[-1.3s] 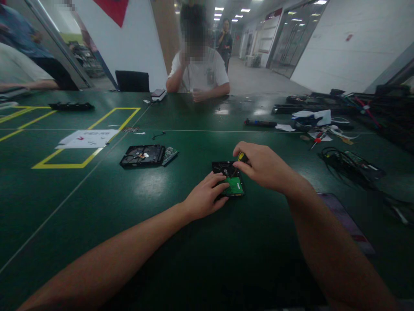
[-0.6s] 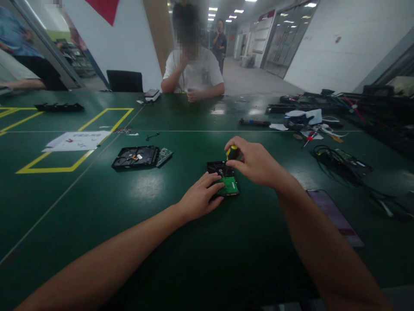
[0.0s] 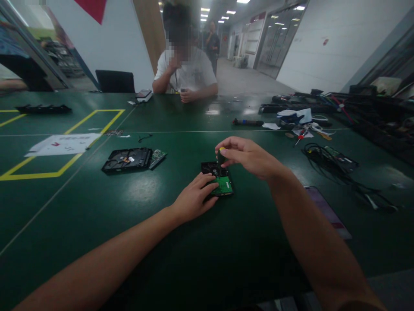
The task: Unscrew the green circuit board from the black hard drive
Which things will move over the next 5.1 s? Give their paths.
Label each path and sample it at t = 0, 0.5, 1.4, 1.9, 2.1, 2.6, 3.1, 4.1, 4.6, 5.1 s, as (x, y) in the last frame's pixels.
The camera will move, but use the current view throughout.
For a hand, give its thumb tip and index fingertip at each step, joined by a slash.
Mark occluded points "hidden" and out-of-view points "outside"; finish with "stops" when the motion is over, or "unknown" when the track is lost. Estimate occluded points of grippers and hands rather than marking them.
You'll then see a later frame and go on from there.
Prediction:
black and yellow screwdriver: (221, 159) (222, 161) (224, 160) (221, 162) (221, 162) (221, 161) (223, 161) (230, 157) (226, 159) (227, 160)
right hand: (219, 152)/(217, 151) (217, 151)/(220, 152) (223, 145)/(224, 150) (217, 154)/(218, 154) (217, 154)/(221, 154) (220, 149)/(215, 151) (219, 150)/(223, 151) (224, 156)/(224, 147) (223, 162)/(218, 155) (222, 161)/(224, 158)

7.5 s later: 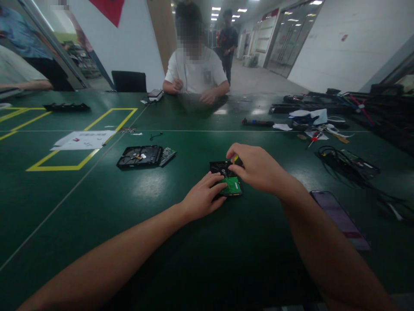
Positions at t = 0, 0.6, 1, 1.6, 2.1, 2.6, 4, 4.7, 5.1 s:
right hand: (232, 165)/(229, 160) (232, 166)/(228, 161) (236, 164)/(226, 159) (233, 165)/(225, 157) (232, 156)/(230, 159) (234, 158)/(231, 157) (232, 159)/(231, 151) (242, 154)/(234, 153) (236, 154)/(239, 154)

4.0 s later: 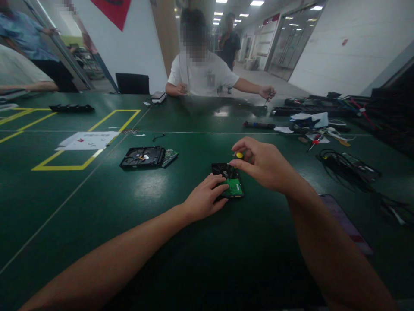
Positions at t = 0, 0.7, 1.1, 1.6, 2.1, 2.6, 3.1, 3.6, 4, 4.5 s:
right hand: (234, 160)/(233, 153) (244, 155)/(236, 154) (238, 155)/(241, 156) (238, 154)/(236, 154) (240, 154)/(236, 155) (239, 154)/(234, 156) (245, 154)/(234, 152) (243, 155)/(233, 151) (238, 156)/(240, 155) (239, 155)/(235, 156)

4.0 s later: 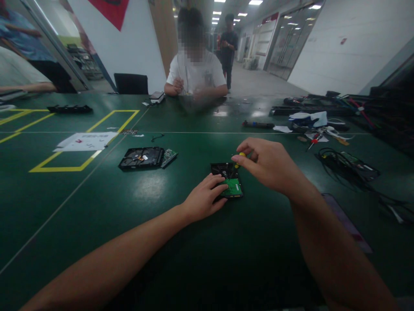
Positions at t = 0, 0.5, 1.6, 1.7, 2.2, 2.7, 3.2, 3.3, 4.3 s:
right hand: (236, 156)/(239, 155) (237, 155)/(233, 156) (237, 158)/(234, 161) (239, 156)/(233, 158) (240, 155)/(235, 157) (239, 160)/(229, 160) (236, 159)/(233, 154) (235, 160)/(236, 156) (236, 156)/(235, 159)

